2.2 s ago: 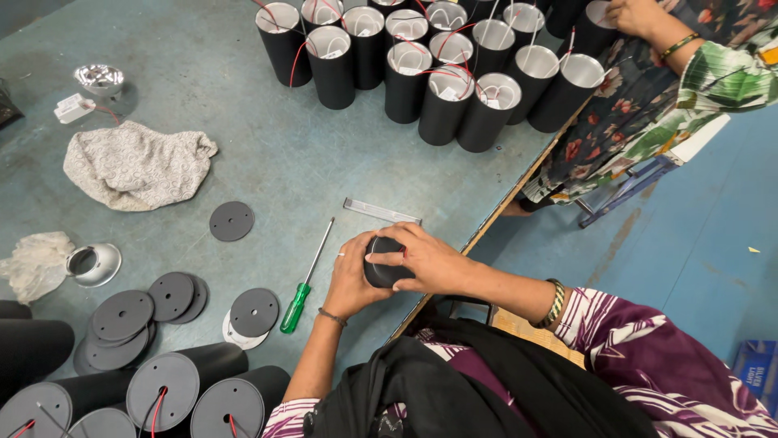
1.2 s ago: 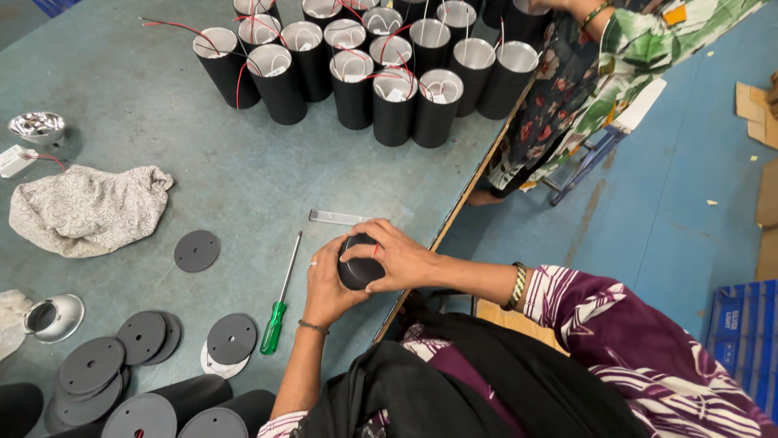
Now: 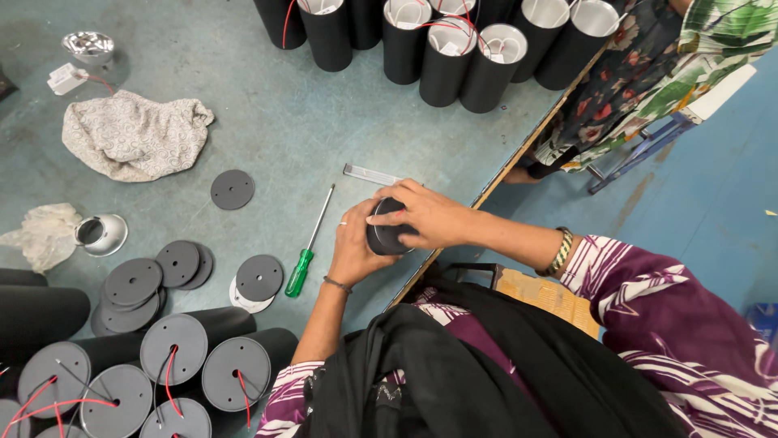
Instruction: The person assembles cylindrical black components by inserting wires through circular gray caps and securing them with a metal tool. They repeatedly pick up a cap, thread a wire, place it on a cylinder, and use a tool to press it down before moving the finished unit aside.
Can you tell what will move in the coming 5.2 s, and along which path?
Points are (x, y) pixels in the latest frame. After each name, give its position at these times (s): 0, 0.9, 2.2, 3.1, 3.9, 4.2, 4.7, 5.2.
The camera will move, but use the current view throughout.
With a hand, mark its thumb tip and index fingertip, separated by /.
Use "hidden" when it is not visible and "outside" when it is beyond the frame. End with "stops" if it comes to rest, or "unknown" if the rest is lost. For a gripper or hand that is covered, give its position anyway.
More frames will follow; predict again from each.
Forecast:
black cylinder with gray cap: (389, 227) (385, 225) (406, 198) (399, 223) (379, 200) (374, 201) (371, 190) (374, 189)
left hand: (397, 255)/(377, 201) (395, 253)/(368, 196) (417, 228)/(388, 171) (414, 245)/(397, 195) (383, 224)/(361, 169) (380, 228)/(356, 170) (382, 221)/(357, 165) (387, 212)/(362, 164)
right hand: (404, 244)/(370, 226) (402, 264)/(364, 248) (432, 205)/(399, 191) (435, 244)/(396, 228) (395, 222)/(365, 195) (398, 222)/(367, 207) (399, 210)/(371, 199) (402, 206)/(369, 191)

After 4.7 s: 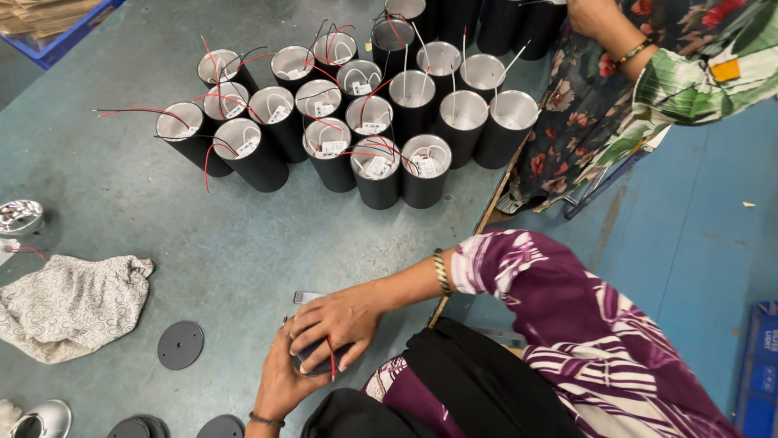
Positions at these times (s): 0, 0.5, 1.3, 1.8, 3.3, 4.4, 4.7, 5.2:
black cylinder with gray cap: (311, 348) (315, 344) (323, 348) outside outside outside outside outside
left hand: (332, 370)/(296, 316) (334, 362)/(301, 315) (343, 368)/(304, 323) outside/(288, 428) outside/(300, 412) outside/(304, 418) outside/(325, 419) outside/(334, 411)
right hand: (342, 370)/(307, 372) (346, 359)/(306, 357) (349, 367)/(310, 360) outside/(301, 435) outside outside/(316, 434) outside/(339, 402) outside

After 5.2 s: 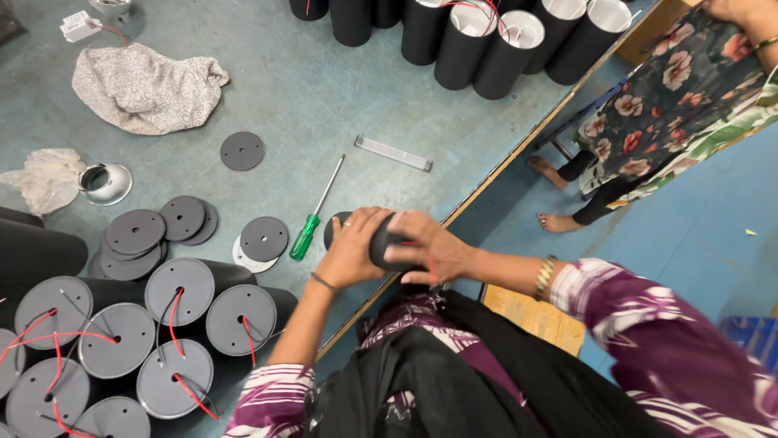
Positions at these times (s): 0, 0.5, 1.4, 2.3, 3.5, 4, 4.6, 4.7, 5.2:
black cylinder with gray cap: (374, 238) (368, 240) (372, 258) (377, 248) (381, 259) (380, 260) (383, 260) (385, 260) (392, 235)
left hand: (387, 272)/(389, 214) (372, 267)/(375, 208) (375, 286)/(366, 222) (394, 273)/(375, 219) (380, 290)/(383, 226) (381, 289)/(380, 225) (402, 282)/(385, 229) (407, 280)/(387, 233) (401, 262)/(391, 207)
right hand: (400, 278)/(387, 253) (382, 271)/(362, 256) (386, 291)/(363, 266) (386, 265)/(380, 233) (392, 299)/(374, 282) (387, 288)/(377, 266) (390, 282)/(389, 256) (393, 279)/(394, 253) (396, 268)/(376, 239)

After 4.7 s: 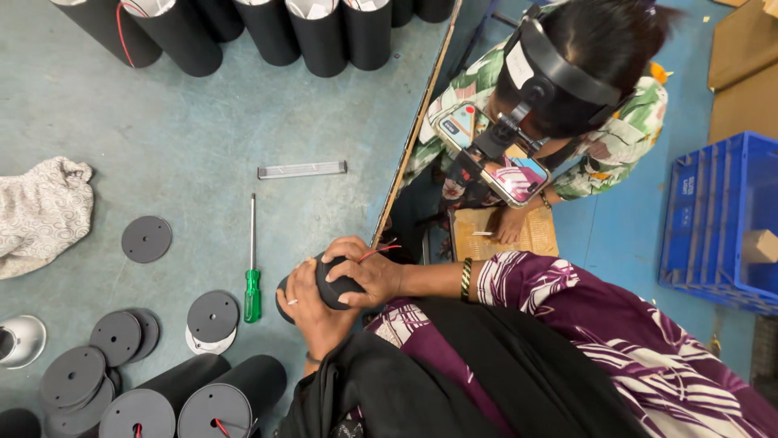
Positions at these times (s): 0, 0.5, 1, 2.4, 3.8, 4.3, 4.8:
black cylinder with gray cap: (326, 286) (320, 260) (310, 258) (301, 229) (290, 233) (284, 237) (300, 240)
flat metal bar tool: (301, 169) (301, 169) (301, 169) (275, 150) (290, 211) (280, 221) (298, 209)
left hand: (357, 291)/(314, 260) (343, 278)/(308, 233) (343, 284)/(314, 230) (326, 255)/(273, 210) (313, 254)/(272, 203) (310, 257)/(266, 203) (340, 244)/(281, 214)
right hand: (341, 299)/(331, 275) (336, 292)/(304, 275) (334, 279)/(311, 287) (296, 177)/(277, 170) (314, 207)/(288, 202) (309, 213)/(278, 210) (317, 214)/(291, 194)

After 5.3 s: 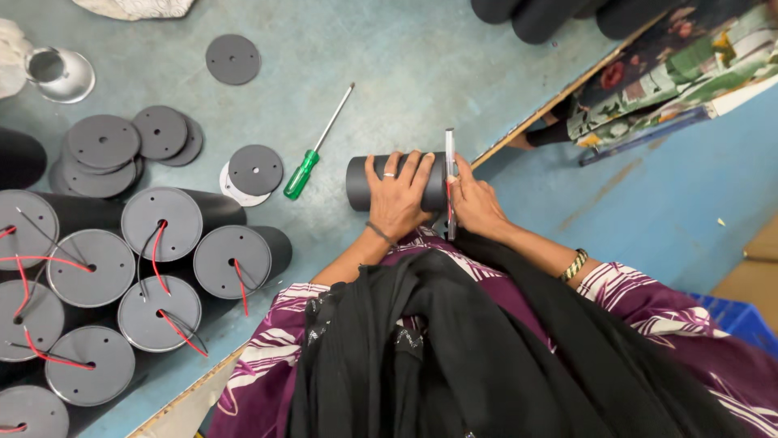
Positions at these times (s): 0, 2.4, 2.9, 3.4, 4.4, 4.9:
black cylinder with gray cap: (395, 183) outside (46, 3) (88, 43) stops
flat metal bar tool: (450, 183) hidden (414, 5) (426, 18) (426, 29) (441, 22)
pile of gray caps: (119, 144) (119, 144) (119, 144) (126, 131) (303, 63) (402, 37)
left hand: (433, 211)/(431, 155) outside (97, 6)/outside (100, 56)/(10, 69) (248, 30)/(225, 50) (360, 84)/(322, 65)

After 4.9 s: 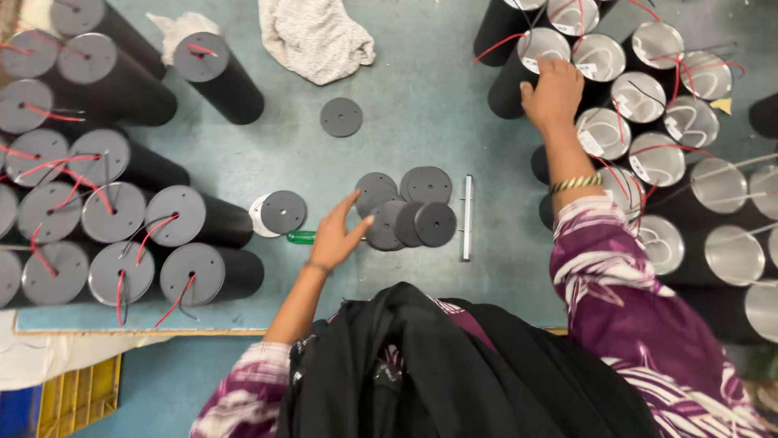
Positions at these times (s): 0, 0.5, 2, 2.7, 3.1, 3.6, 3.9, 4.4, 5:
green-handled screwdriver: (306, 237) (342, 239) (346, 279) stops
open black cylinder with wires: (530, 71) (410, 109) (337, 181) (330, 190) (327, 186) stops
round gray cap: (283, 212) (283, 212) hidden (371, 217) (389, 121) (367, 135) (352, 142) (319, 154) (327, 175)
left hand: (375, 216)/(360, 184) (343, 210)/(330, 190) (311, 146)/(312, 131) (336, 139)/(337, 122) (353, 155)/(358, 160) (350, 149)/(356, 153) (350, 149)/(351, 147) (289, 165)/(293, 154) (348, 203)/(308, 146)
right hand: (516, 79)/(533, 47) (402, 121)/(401, 105) (344, 215)/(332, 205) (352, 231)/(353, 194) (422, 114)/(390, 114) (401, 127)/(368, 130) (372, 137)/(352, 126) (297, 151)/(298, 141) (317, 187)/(303, 152)

